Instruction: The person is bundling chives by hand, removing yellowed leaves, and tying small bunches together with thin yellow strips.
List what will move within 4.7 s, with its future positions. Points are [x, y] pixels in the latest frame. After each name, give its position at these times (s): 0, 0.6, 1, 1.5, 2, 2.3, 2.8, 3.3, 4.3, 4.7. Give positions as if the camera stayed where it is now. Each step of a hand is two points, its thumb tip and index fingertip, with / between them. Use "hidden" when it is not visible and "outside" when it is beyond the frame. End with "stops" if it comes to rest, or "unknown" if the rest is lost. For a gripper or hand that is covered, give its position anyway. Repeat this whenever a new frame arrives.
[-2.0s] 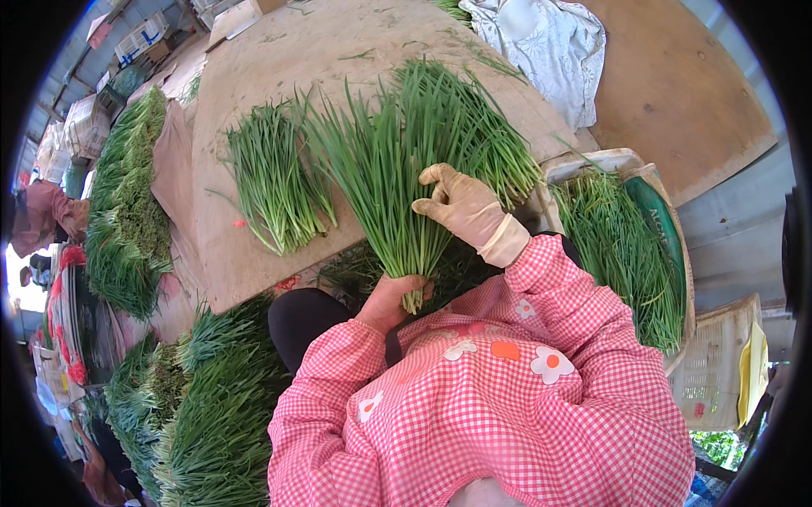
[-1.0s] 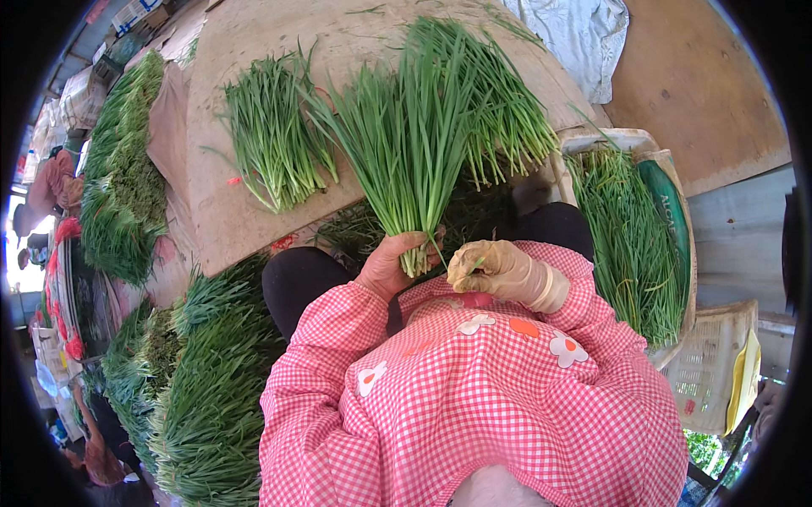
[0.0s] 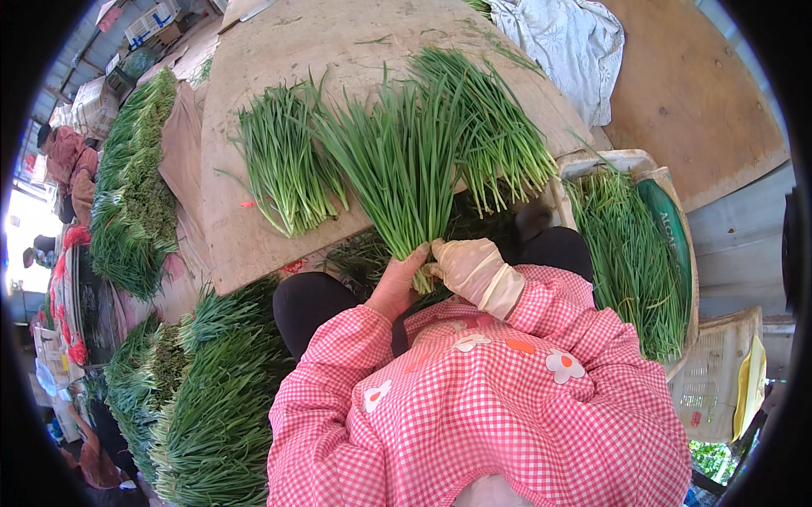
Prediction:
bunch of green chives: [401, 181] [399, 184] [395, 183] [433, 179] [411, 172] [445, 171] [441, 170] [422, 188] [419, 179] [411, 179]
left hand: [423, 245]/[432, 238] [421, 246]/[430, 242] [425, 249]/[426, 242] [432, 281]/[433, 261] [431, 267]/[432, 252] [421, 260]/[402, 222] [430, 268]/[395, 215] [428, 263]/[443, 254] [435, 275]/[434, 258] [432, 265]/[430, 252]
right hand: [432, 267]/[445, 251] [430, 268]/[437, 257] [431, 330]/[437, 325] [448, 208]/[442, 193] [449, 266]/[437, 235] [416, 257]/[406, 220] [422, 220]/[418, 207] [418, 236]/[410, 219] [479, 162]/[487, 165] [524, 192]/[528, 191]

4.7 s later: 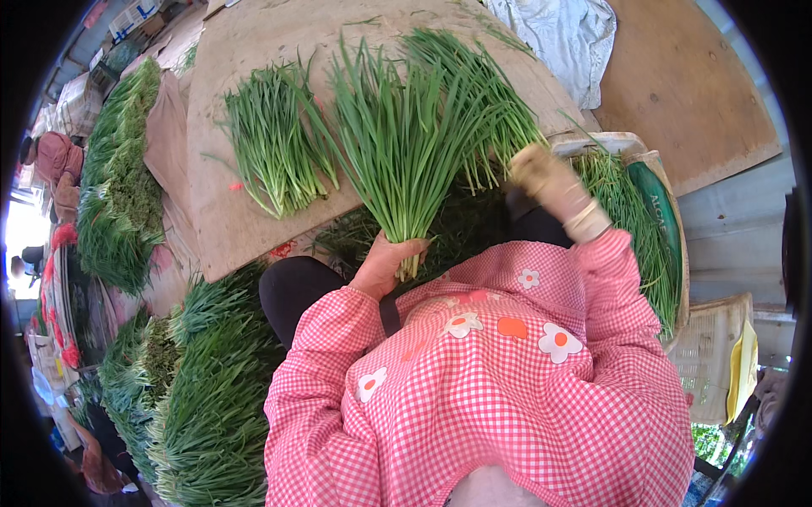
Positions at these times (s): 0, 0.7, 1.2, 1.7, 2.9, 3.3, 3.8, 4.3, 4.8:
bunch of green chives: [403, 156] [409, 152] [427, 138] [436, 146] [409, 151] [408, 159] [394, 191] [386, 181] [361, 171]
left hand: [425, 243]/[423, 229] [427, 242]/[416, 220] [426, 247]/[409, 219] [424, 248]/[410, 220] [420, 256]/[419, 237] [408, 276]/[410, 253] [380, 319]/[391, 291] [386, 300]/[391, 273] [368, 291]/[375, 266]
right hand: [519, 169]/[523, 168] [433, 297]/[419, 291] [398, 193]/[387, 181] [413, 146]/[432, 145] [451, 151]/[461, 136] [517, 113]/[524, 111] [498, 159]/[486, 129] [500, 132]/[496, 118] [535, 178]/[530, 167]

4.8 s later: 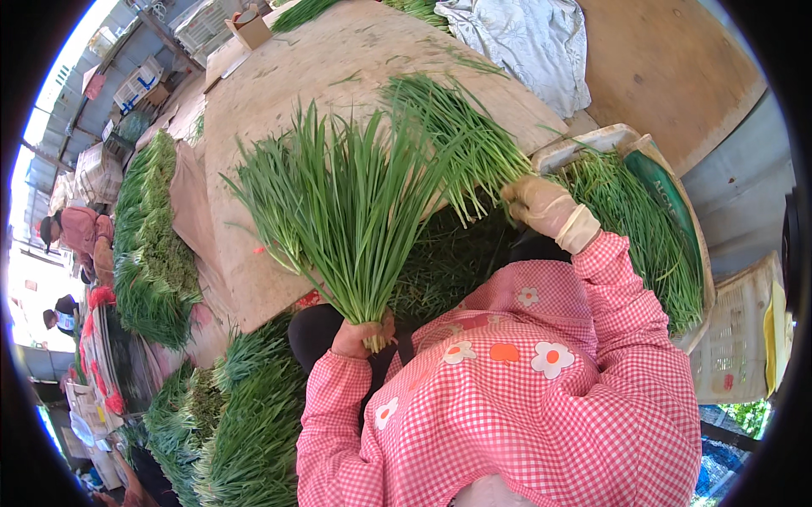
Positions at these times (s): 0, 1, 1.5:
bunch of green chives: [358, 226] [375, 227] [364, 230]
right hand: [517, 200]/[510, 190] [474, 136]/[479, 132] [442, 198]/[447, 190]

